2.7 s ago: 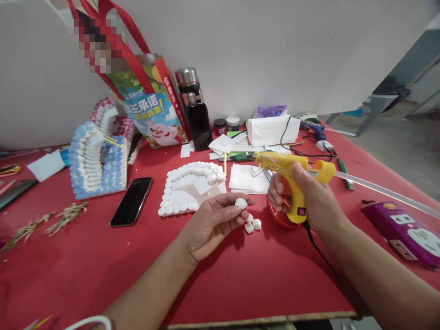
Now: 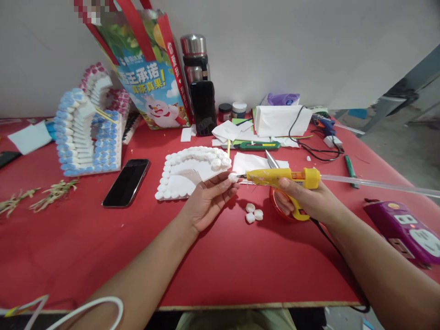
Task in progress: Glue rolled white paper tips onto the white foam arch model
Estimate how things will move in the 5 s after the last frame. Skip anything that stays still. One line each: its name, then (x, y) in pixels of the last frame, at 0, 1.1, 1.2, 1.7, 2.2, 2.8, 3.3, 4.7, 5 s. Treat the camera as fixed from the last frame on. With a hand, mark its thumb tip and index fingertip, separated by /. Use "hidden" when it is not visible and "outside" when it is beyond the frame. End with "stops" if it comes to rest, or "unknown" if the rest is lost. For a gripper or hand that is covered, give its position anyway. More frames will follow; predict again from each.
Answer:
yellow hot glue gun: (287, 182) (293, 178) (296, 175) (301, 171) (300, 171) stops
rolled white paper tip: (233, 177) (240, 185) (242, 189) (216, 197) (199, 190) stops
left hand: (234, 182)/(231, 173) (243, 188)/(238, 182) (246, 192)/(242, 186) (216, 202)/(219, 197) (200, 190)/(197, 190) (203, 191)/(199, 192) (205, 195)/(203, 186) (199, 197)/(204, 191) (200, 195)/(204, 191)
right hand: (276, 179)/(289, 207) (294, 171)/(292, 202) (298, 167)/(294, 198) (302, 160)/(296, 192) (302, 160)/(295, 194) (299, 160)/(292, 193) stops

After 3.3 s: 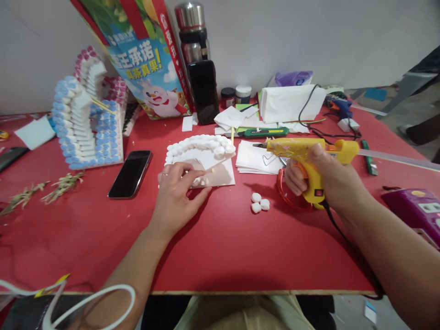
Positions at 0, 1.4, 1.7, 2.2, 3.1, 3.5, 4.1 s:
yellow hot glue gun: (308, 157) (309, 156) (309, 157) (324, 151) (321, 149) (328, 146) (323, 147)
rolled white paper tip: (256, 197) (256, 197) (256, 197) (256, 197) (256, 197) (256, 197) (251, 189)
left hand: (208, 185)/(206, 175) (202, 186)/(207, 181) (203, 185)/(207, 180) (176, 193)/(177, 174) (241, 212)/(255, 202) (249, 197)/(271, 193) (256, 191)/(254, 191)
right hand: (312, 145)/(304, 182) (310, 145)/(303, 181) (311, 145)/(302, 180) (331, 129)/(313, 169) (328, 127)/(300, 155) (336, 122)/(306, 147) (331, 127)/(301, 161)

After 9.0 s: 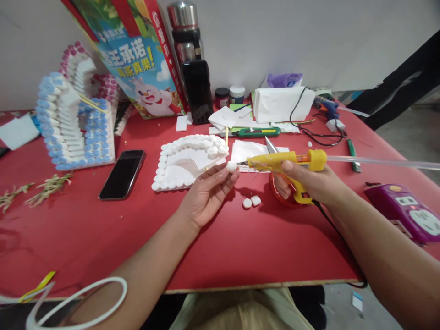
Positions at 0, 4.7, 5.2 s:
yellow hot glue gun: (289, 168) (302, 157) (299, 159)
rolled white paper tip: (232, 166) (206, 179) (206, 179)
rolled white paper tip: (247, 203) (250, 203) (239, 184)
left hand: (228, 172)/(226, 166) (252, 209)/(258, 198) (238, 188)/(242, 178)
right hand: (280, 163)/(285, 189) (299, 144)/(290, 173) unknown

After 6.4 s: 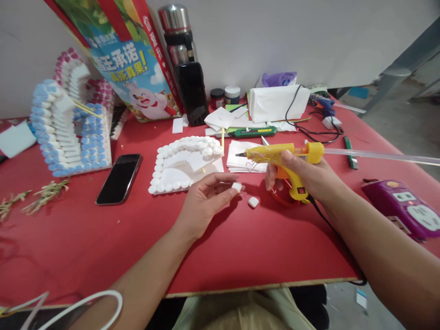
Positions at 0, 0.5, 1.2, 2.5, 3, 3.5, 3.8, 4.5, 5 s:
yellow hot glue gun: (287, 161) (288, 164) (290, 168) (283, 172) (284, 171) (284, 172) (290, 167) (298, 163) (295, 164)
rolled white paper tip: (236, 187) (237, 188) (229, 178) (229, 177) (228, 177) (227, 174) (232, 182) (215, 185) (207, 181)
left hand: (239, 190)/(238, 180) (241, 194)/(243, 179) (230, 182)/(228, 175) (225, 183)/(226, 172) (224, 183)/(226, 173) (223, 180)/(222, 171) (232, 186)/(229, 179) (212, 188)/(217, 184) (209, 183)/(212, 181)

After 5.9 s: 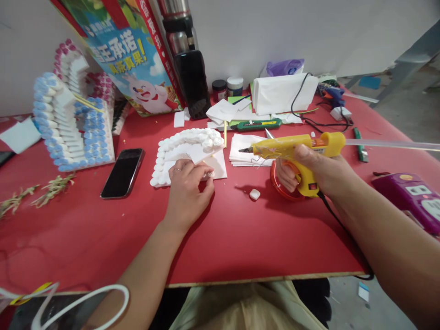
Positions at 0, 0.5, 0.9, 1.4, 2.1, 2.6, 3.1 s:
yellow hot glue gun: (300, 156) (300, 155) (300, 155) (300, 155) (300, 155) (303, 154) (309, 151)
left hand: (209, 177)/(213, 174) (208, 179)/(213, 172) (209, 178)/(215, 174) (208, 177)/(214, 173) (207, 176)/(214, 174) (210, 179)/(215, 167) (226, 190)/(238, 179)
right hand: (292, 147)/(295, 180) (293, 148)/(293, 179) (294, 148)/(293, 178) (292, 147)/(293, 179) (294, 147)/(293, 179) (296, 146)/(295, 178) (304, 140)/(299, 177)

